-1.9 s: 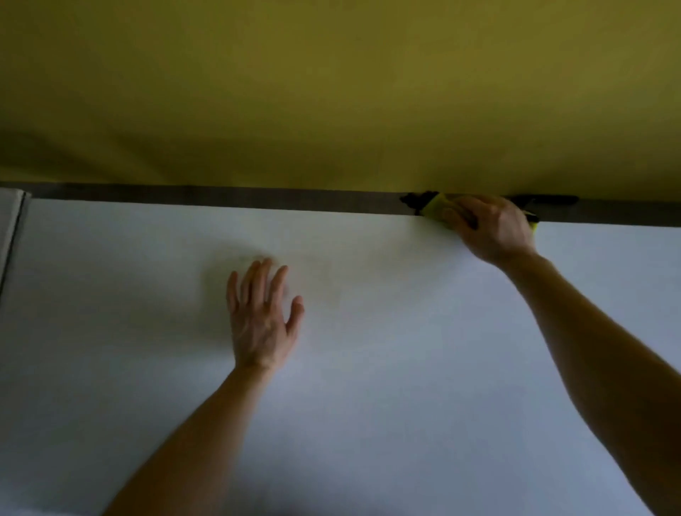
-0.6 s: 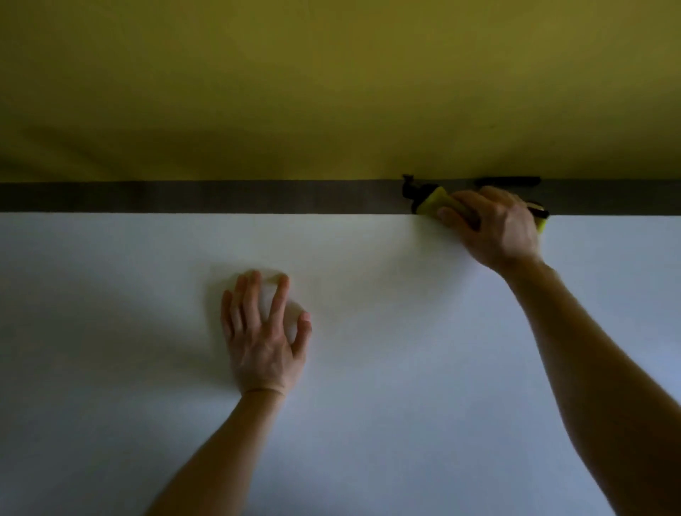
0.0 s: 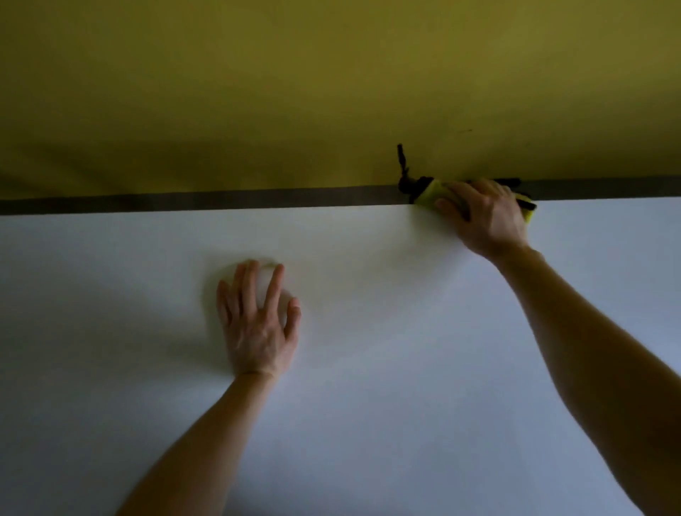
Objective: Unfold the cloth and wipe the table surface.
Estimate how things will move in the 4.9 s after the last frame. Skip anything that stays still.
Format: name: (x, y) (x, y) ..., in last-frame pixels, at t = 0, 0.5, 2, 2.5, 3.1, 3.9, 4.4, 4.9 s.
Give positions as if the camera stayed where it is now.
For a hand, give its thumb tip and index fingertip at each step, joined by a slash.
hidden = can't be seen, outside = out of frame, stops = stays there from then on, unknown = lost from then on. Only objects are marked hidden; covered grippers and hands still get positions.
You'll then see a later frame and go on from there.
yellow-green cloth with black trim: (466, 198) (432, 196) (597, 195) (674, 195) outside (642, 194) outside outside
left hand: (290, 294)/(277, 264) (389, 290)/(373, 264) (480, 272)/(461, 243) (482, 270)/(463, 242) (571, 279)/(557, 243) (568, 280)/(549, 245) (565, 278)/(550, 242) (557, 273)/(544, 244)
right hand: (441, 198)/(452, 192) (414, 201)/(414, 192) (560, 185)/(568, 198) (645, 182)/(650, 198) outside (623, 187)/(621, 193) outside outside

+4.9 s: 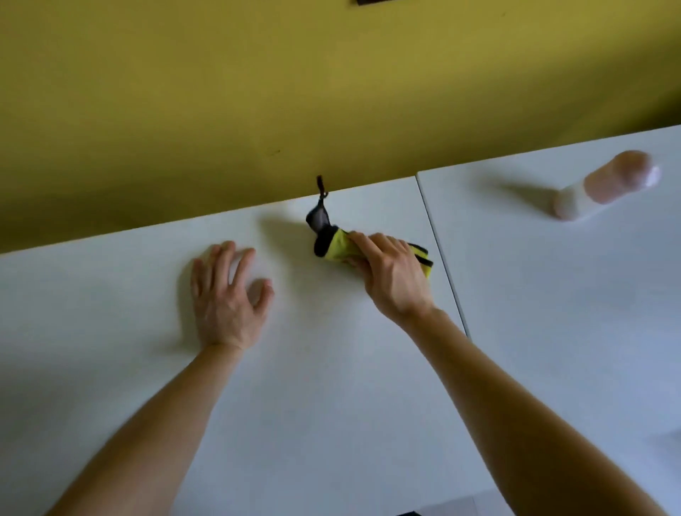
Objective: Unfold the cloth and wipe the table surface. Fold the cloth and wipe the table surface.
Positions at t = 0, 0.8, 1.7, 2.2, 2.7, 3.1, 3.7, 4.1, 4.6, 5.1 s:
yellow-green cloth with black trim: (367, 250) (473, 457) (452, 396) (447, 389) (579, 385) (631, 333) (621, 385) (589, 368) (624, 348) (623, 350)
white table: (191, 372) (191, 372) (150, 388) (165, 381) (174, 401) stops
left hand: (261, 276)/(246, 250) (349, 477)/(301, 400) (342, 407)/(287, 384) (341, 406)/(285, 381) (409, 405)/(390, 394) (651, 435)/(558, 366) (655, 391)/(656, 379) (643, 371)/(654, 352) (565, 456)/(548, 399) (482, 416)/(480, 334)
right hand: (354, 253)/(353, 236) (463, 461)/(468, 426) (415, 402)/(398, 334) (415, 389)/(403, 340) (604, 389)/(612, 378) outside outside/(672, 313) (645, 364)/(630, 341) (654, 398)/(640, 375) (574, 325)/(596, 285)

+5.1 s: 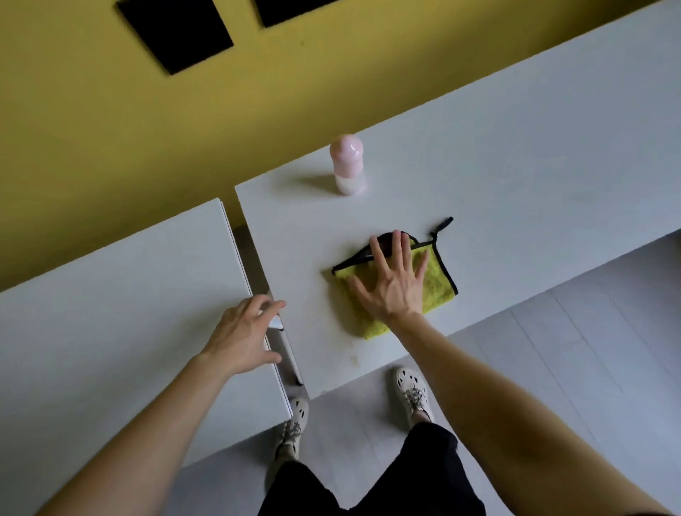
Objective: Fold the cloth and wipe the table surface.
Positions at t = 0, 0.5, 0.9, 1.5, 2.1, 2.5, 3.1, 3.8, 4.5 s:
yellow-green cloth with black trim: (394, 285) (323, 336) (401, 323) (346, 313) (400, 303) (359, 311) (338, 320) (363, 293) (406, 240)
pink and white bottle: (348, 164) (348, 164) (348, 164) (348, 164) (315, 176) (205, 217) (184, 222) stops
left hand: (284, 359)/(283, 298) (239, 361)/(241, 267) (239, 364)/(243, 270) (332, 218)/(317, 185) (334, 196)/(313, 182) (232, 234)/(210, 223) (276, 286)/(272, 250) (300, 288)/(305, 218) (300, 286)/(305, 215)
right hand: (351, 275)/(376, 239) (286, 324)/(322, 290) (375, 295)/(423, 285) (315, 300)/(358, 269) (373, 285)/(406, 261) (335, 292)/(369, 272) (320, 300)/(348, 278) (346, 278)/(374, 252) (381, 221)/(413, 205)

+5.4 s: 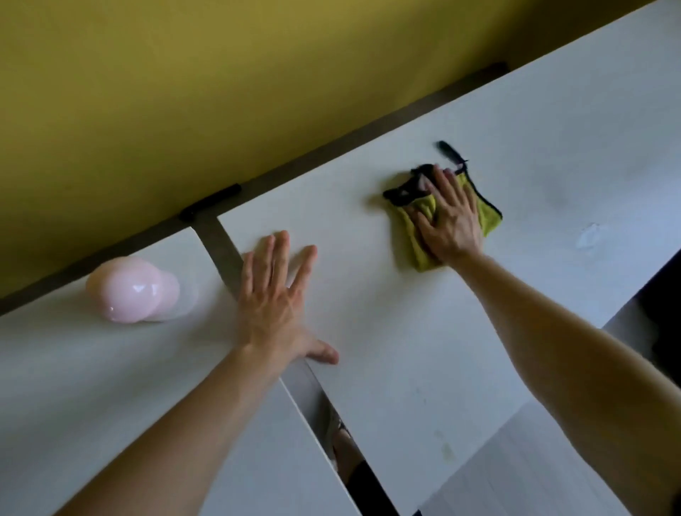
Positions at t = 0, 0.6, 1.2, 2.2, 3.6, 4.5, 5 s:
yellow-green cloth with black trim: (443, 216) (372, 199) (299, 234) (275, 225) (329, 270) (364, 308) (440, 312)
left hand: (349, 351)/(308, 232) (349, 349)/(270, 253) (340, 348)/(223, 302) (309, 357)/(230, 309) (304, 424)/(222, 314) (302, 429)/(225, 309) (294, 420)/(256, 354)
right hand: (408, 202)/(422, 171) (328, 209)/(334, 168) (250, 262)/(249, 223) (221, 233)/(227, 193) (305, 305)/(298, 258) (344, 342)/(327, 299) (411, 327)/(412, 284)

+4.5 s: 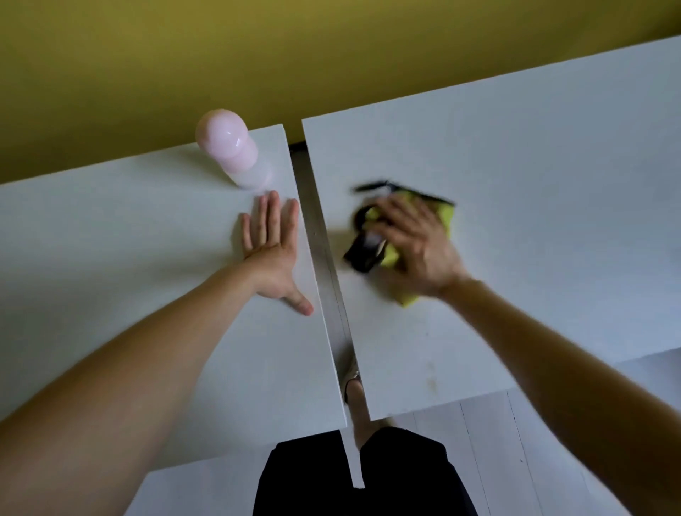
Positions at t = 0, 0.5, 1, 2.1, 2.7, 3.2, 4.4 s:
yellow-green cloth with black trim: (402, 238) (476, 268) (537, 336) (620, 331) outside outside outside
left hand: (315, 316)/(286, 197) (312, 309)/(298, 242) (307, 313)/(300, 271) (425, 358)/(444, 279) (542, 317)/(586, 212) (541, 318)/(584, 214) (565, 286)/(589, 238)
right hand: (374, 261)/(372, 220) (442, 272)/(457, 233) (484, 330)/(511, 297) (565, 310)/(624, 279) outside outside (650, 302)/(663, 313)

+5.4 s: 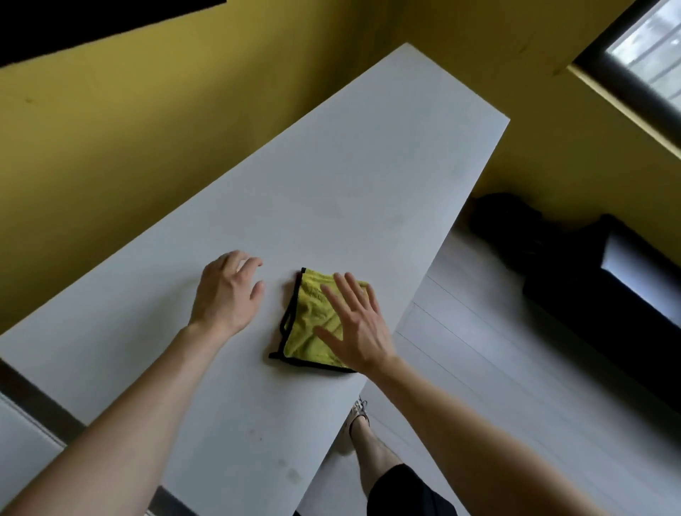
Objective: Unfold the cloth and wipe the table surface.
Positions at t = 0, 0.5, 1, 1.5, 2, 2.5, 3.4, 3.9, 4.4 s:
yellow-green cloth with black trim: (325, 321) (307, 320) (265, 232) (263, 224) (277, 221) (267, 223) (222, 213) (249, 196) (285, 200)
left hand: (260, 281)/(255, 267) (224, 280)/(207, 256) (217, 278)/(204, 252) (216, 278)/(203, 253) (217, 279)/(204, 253) (216, 279)/(203, 255) (214, 285)/(192, 257) (271, 258)/(239, 242) (301, 251)/(277, 240)
right hand: (316, 324)/(327, 284) (273, 333)/(289, 283) (241, 243)/(234, 209) (242, 235)/(232, 205) (260, 230)/(250, 203) (243, 240)/(235, 206) (214, 230)/(187, 208) (247, 212)/(221, 191) (282, 221)/(260, 197)

